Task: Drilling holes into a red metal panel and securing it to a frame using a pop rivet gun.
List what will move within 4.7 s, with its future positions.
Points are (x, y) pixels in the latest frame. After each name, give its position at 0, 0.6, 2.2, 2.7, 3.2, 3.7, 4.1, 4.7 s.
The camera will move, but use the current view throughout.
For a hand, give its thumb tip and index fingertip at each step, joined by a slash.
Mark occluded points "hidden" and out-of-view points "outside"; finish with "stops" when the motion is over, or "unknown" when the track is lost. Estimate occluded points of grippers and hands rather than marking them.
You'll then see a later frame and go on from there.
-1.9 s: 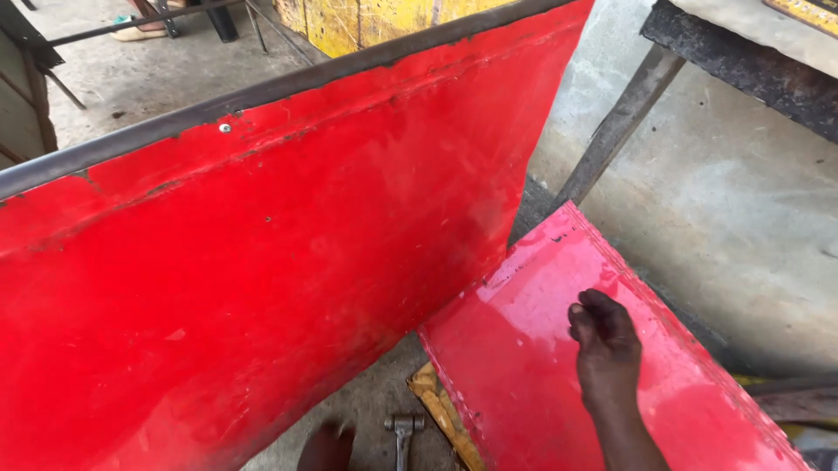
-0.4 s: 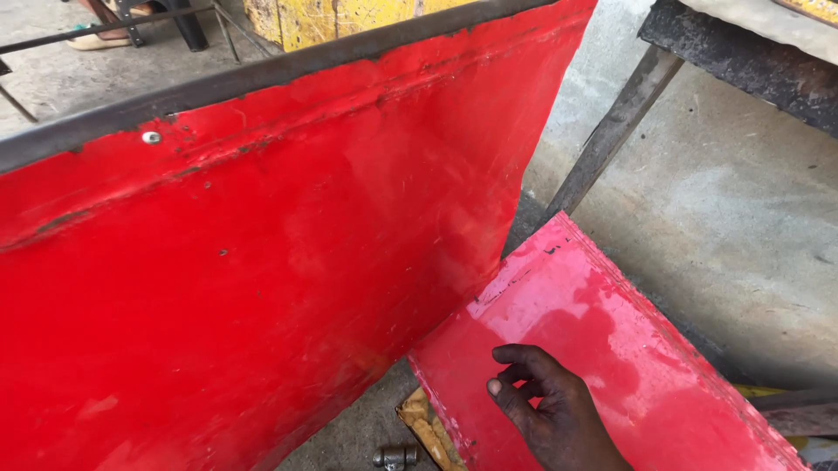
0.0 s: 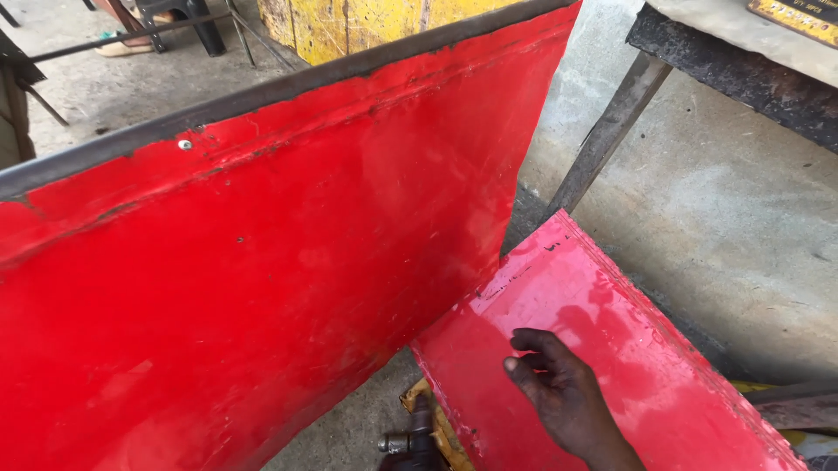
red corded electric drill: hidden (658, 311) hidden (646, 296) (639, 297) (636, 293) stops
right hand: (511, 362)/(512, 344) (608, 375)/(625, 336) unknown

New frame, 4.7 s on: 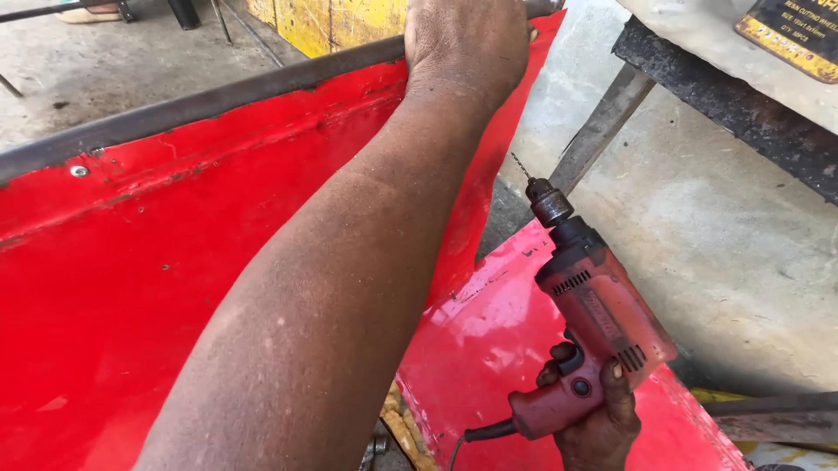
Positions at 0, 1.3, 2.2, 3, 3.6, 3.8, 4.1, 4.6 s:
red corded electric drill: (602, 318) (599, 310) (706, 266) (757, 195) (736, 200) (738, 203) (727, 206) (727, 203)
left hand: (493, 30)/(505, 40) (499, 9)/(489, 40) (501, 22)/(493, 23) (520, 13)/(494, 29) (524, 25)/(499, 20) (534, 20)/(490, 11) (512, 26)/(484, 28) (523, 21)/(489, 20)
right hand: (615, 366)/(582, 333) (616, 354)/(574, 327) (713, 333)/(682, 283) (777, 249)/(770, 213) (766, 255)/(753, 212) stops

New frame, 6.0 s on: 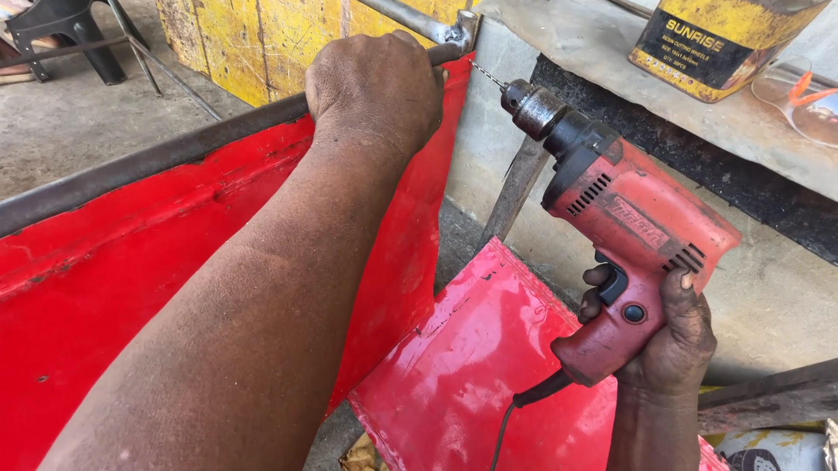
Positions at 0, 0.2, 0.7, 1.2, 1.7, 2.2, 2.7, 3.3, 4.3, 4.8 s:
red corded electric drill: (635, 229) (637, 230) (646, 230) (641, 231) (641, 228) (639, 228) (642, 227) (643, 228) (655, 221) (652, 219)
left hand: (435, 70)/(400, 73) (441, 68)/(399, 67) (435, 72)/(398, 72) (417, 72)/(399, 72) (437, 67)/(394, 74) (432, 64)/(398, 74) (441, 67)/(394, 69) (438, 70)/(393, 73) (429, 65)/(397, 71) (430, 68)/(397, 72)
right hand: (682, 281)/(634, 242) (680, 283)/(634, 247) (693, 286)/(650, 237) (684, 285)/(642, 240) (683, 285)/(644, 236) (681, 281)/(649, 235) (686, 276)/(644, 237) (687, 277)/(646, 238) (696, 271)/(663, 230) (697, 266)/(657, 234)

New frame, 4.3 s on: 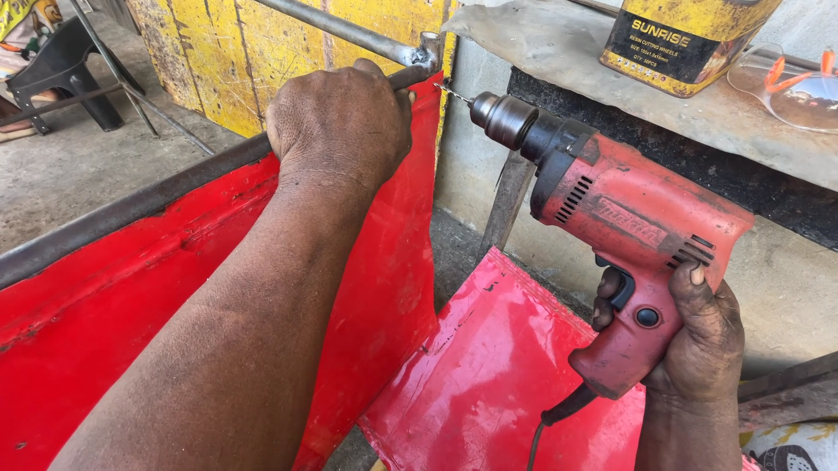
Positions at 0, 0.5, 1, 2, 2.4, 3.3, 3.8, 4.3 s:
red corded electric drill: (636, 225) (634, 223) (636, 222) (654, 194) (652, 199) stops
right hand: (681, 275)/(648, 233) (681, 270)/(642, 236) (683, 267)/(643, 232) (706, 228)/(662, 193) (706, 235)/(662, 198) (698, 240)/(661, 205) stops

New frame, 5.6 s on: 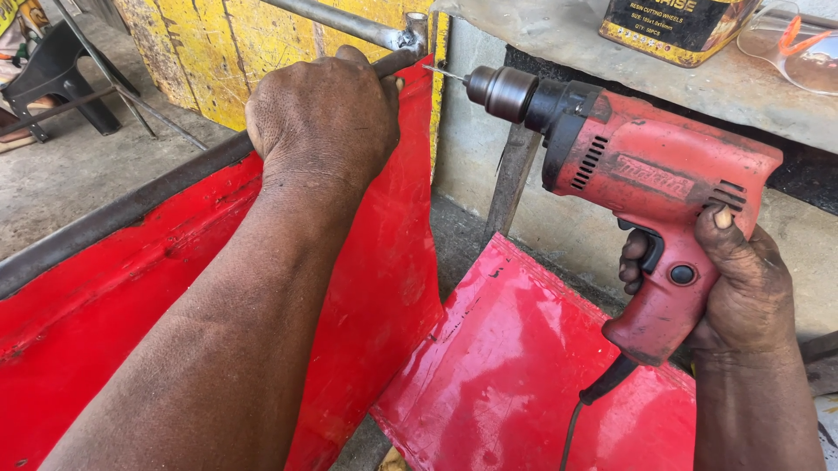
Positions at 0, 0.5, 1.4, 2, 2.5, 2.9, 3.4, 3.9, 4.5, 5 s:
right hand: (707, 221)/(661, 179) (713, 216)/(664, 180) (716, 215)/(668, 171) (715, 215)/(666, 174) (722, 211)/(670, 173) (714, 215)/(668, 177) (711, 218)/(659, 178) (703, 219)/(655, 178) (706, 212)/(661, 175) (706, 210)/(662, 167)

